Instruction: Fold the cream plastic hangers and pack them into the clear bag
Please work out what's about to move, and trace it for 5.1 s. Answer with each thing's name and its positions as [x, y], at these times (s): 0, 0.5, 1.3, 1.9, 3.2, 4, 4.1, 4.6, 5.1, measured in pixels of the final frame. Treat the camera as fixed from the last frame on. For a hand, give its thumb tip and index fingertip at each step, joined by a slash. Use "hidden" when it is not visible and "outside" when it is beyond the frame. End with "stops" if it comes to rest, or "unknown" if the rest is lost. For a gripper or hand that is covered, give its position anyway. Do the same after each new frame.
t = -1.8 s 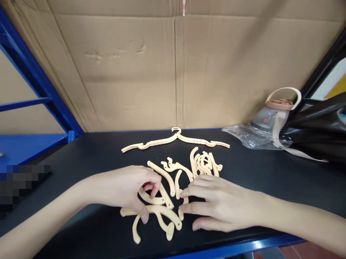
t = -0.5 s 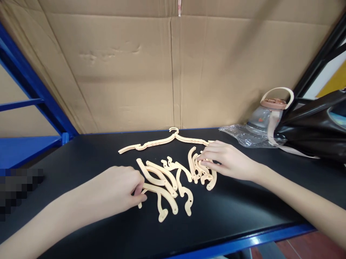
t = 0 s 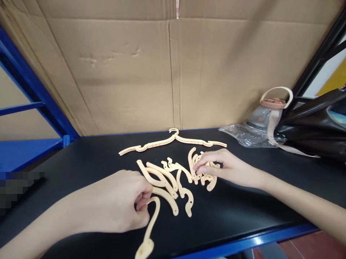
cream plastic hanger hook: [155, 212] [196, 152] [215, 128] [213, 132] [211, 209] [213, 210] [214, 209] [217, 197] [209, 171]
cream plastic hanger arm: [178, 178] [178, 178] [182, 164] [178, 162] [178, 173] [180, 179] [181, 178] [185, 182] [179, 177]
left hand: [137, 210]/[134, 210] [184, 151]/[171, 154] [193, 148]/[186, 151] [183, 158]/[181, 170] [187, 174]/[182, 186] [191, 177]/[188, 187] [191, 177]/[189, 187] [193, 180]/[192, 192] [191, 185]/[191, 193]
right hand: [199, 170]/[195, 175] [191, 158]/[192, 168] [212, 128]/[205, 137] [209, 134]/[201, 145] [202, 189]/[195, 182] [204, 193]/[195, 186] [204, 192]/[194, 186] [211, 189]/[197, 188] [210, 178]/[201, 182]

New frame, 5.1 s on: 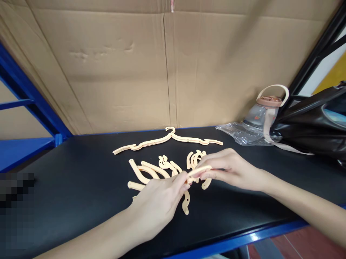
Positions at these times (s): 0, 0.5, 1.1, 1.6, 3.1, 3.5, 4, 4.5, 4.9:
cream plastic hanger hook: [202, 170] [184, 141] [160, 128] [165, 131] [168, 133] [162, 126] [186, 144] [196, 150] [193, 158]
cream plastic hanger arm: [172, 176] [165, 171] [149, 159] [153, 164] [155, 170] [153, 170] [161, 178] [164, 178] [164, 180]
cream plastic hanger arm: [208, 181] [208, 181] [208, 181] [208, 181] [210, 181] [207, 179] [209, 166] [216, 159] [213, 163]
left hand: [184, 184]/[184, 192] [177, 162]/[173, 176] [161, 144]/[168, 141] [166, 147]/[171, 149] [168, 148]/[176, 154] [163, 147]/[172, 152] [179, 166]/[184, 174] [183, 173]/[189, 182] [185, 179]/[184, 191]
right hand: [203, 176]/[194, 181] [200, 150]/[192, 154] [207, 148]/[205, 146] [203, 155]/[203, 157] [209, 194]/[209, 191] [208, 193]/[210, 189] [197, 181]/[197, 180] [197, 176]/[191, 178] [194, 181]/[189, 182]

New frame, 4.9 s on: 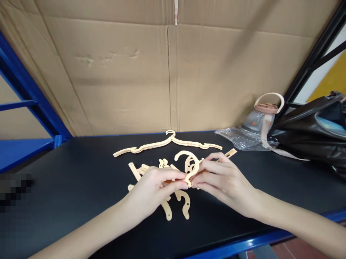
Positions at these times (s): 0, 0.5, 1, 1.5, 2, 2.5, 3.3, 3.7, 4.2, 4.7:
cream plastic hanger hook: [195, 162] [186, 166] [189, 156] [215, 127] [206, 115] [241, 138] [242, 124] [242, 128] [242, 129] [258, 130]
cream plastic hanger arm: [167, 183] [163, 182] [158, 180] [181, 156] [178, 155] [210, 183] [214, 163] stops
cream plastic hanger arm: [215, 166] [214, 168] [213, 175] [212, 150] [216, 146] [265, 186] [274, 167] [276, 174] [275, 175] [264, 172]
notched cream hanger end piece: [177, 172] [177, 172] [177, 172] [177, 172] [177, 172] [177, 172] [177, 172] [177, 174] [170, 166] [169, 150]
left hand: [187, 182]/[186, 195] [184, 181]/[185, 192] [185, 174]/[187, 178] [170, 161]/[171, 157] [171, 160]/[166, 162] [190, 193]/[191, 189] [170, 169]/[169, 167] [170, 173]/[165, 174] [160, 168]/[161, 171] [175, 157]/[171, 159]
right hand: [196, 184]/[191, 185] [193, 181]/[191, 186] [191, 175]/[192, 173] [202, 149]/[204, 154] [214, 145]/[219, 128] [192, 185]/[179, 174] [198, 165]/[201, 167] [192, 168]/[189, 168] [192, 171]/[189, 168] [191, 172]/[188, 169]

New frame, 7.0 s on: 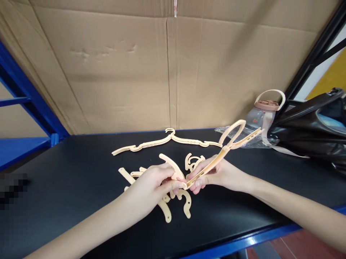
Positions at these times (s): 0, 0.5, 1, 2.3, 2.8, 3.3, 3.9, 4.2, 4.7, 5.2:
cream plastic hanger hook: [240, 127] [228, 129] [251, 126] [285, 131] [302, 149] [326, 173] [336, 188] [332, 185] [328, 238] [290, 258]
cream plastic hanger arm: [209, 168] [207, 169] [211, 164] [221, 162] [222, 167] [226, 171] [229, 172] [229, 173] [224, 175] [222, 186]
cream plastic hanger arm: [246, 140] [243, 138] [260, 147] [265, 161] [275, 173] [285, 181] [290, 186] [291, 186] [285, 177] [293, 199]
notched cream hanger end piece: [175, 168] [178, 170] [171, 162] [157, 168] [162, 190] [161, 193] [161, 194] [164, 195] [163, 194] [165, 192]
left hand: [185, 183]/[185, 192] [185, 185]/[185, 196] [184, 174]/[181, 184] [183, 168]/[187, 166] [178, 174]/[186, 170] [175, 172]/[179, 171] [175, 171]/[182, 167] [176, 171]/[181, 169] [177, 174]/[176, 177] [178, 173]/[181, 179]
right hand: [194, 185]/[187, 181] [195, 189]/[188, 184] [193, 175]/[188, 171] [195, 163]/[193, 169] [194, 163]/[191, 171] [196, 163]/[193, 169] [196, 164]/[192, 168] [195, 165]/[193, 170] [194, 169]/[196, 174] [192, 172]/[194, 177]

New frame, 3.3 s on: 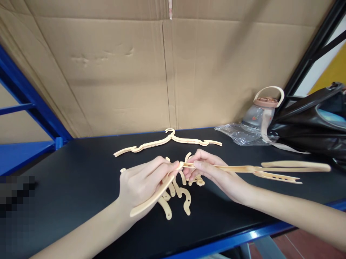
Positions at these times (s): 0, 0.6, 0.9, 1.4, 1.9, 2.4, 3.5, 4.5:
cream plastic hanger hook: [314, 168] [322, 182] [319, 179] [315, 229] [281, 249] [275, 255] hidden [280, 128]
cream plastic hanger arm: [222, 168] [224, 170] [224, 170] [220, 173] [219, 183] [220, 187] hidden [218, 160]
cream plastic hanger arm: [277, 177] [281, 181] [282, 181] [277, 173] [285, 193] [293, 207] hidden [262, 164]
notched cream hanger end piece: [160, 191] [160, 192] [163, 193] [162, 192] [164, 190] [164, 189] [167, 192] [157, 167]
left hand: [173, 170]/[177, 170] [172, 170]/[180, 166] [173, 170]/[179, 168] [175, 172]/[175, 176] [176, 172]/[180, 178] [181, 173]/[182, 183] [178, 176]/[182, 184] [177, 164]/[180, 164]
right hand: [193, 162]/[191, 168] [192, 163]/[189, 167] [192, 164]/[190, 169] [191, 168]/[194, 172] [190, 170]/[192, 175] [191, 172]/[192, 177] unknown

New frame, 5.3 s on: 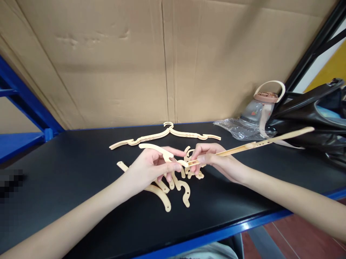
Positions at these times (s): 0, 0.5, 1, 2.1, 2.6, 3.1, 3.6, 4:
cream plastic hanger hook: [297, 133] [247, 108] [233, 115] [242, 120] [260, 119] [269, 116] [279, 109] [254, 111]
cream plastic hanger arm: [222, 154] [215, 159] [211, 168] [213, 166] [215, 159] [216, 153] [223, 147] [219, 149]
cream plastic hanger arm: [263, 144] [255, 142] [243, 141] [252, 138] [254, 136] [260, 142] [268, 160] [268, 160]
notched cream hanger end piece: [165, 153] [168, 161] [170, 170] [174, 164] [171, 160] [165, 161] [166, 148] [171, 157]
left hand: [183, 165]/[185, 159] [186, 179]/[186, 181] [185, 194]/[187, 200] [191, 186]/[185, 192] [188, 174]/[185, 181] [185, 165]/[185, 173] [182, 155]/[183, 167] [178, 168]/[190, 156]
right hand: [195, 160]/[194, 162] [191, 167]/[198, 174] [192, 186]/[197, 190] [190, 184]/[197, 182] [190, 170]/[196, 173] [189, 155]/[196, 164] [197, 152]/[195, 150] [196, 152]/[192, 152]

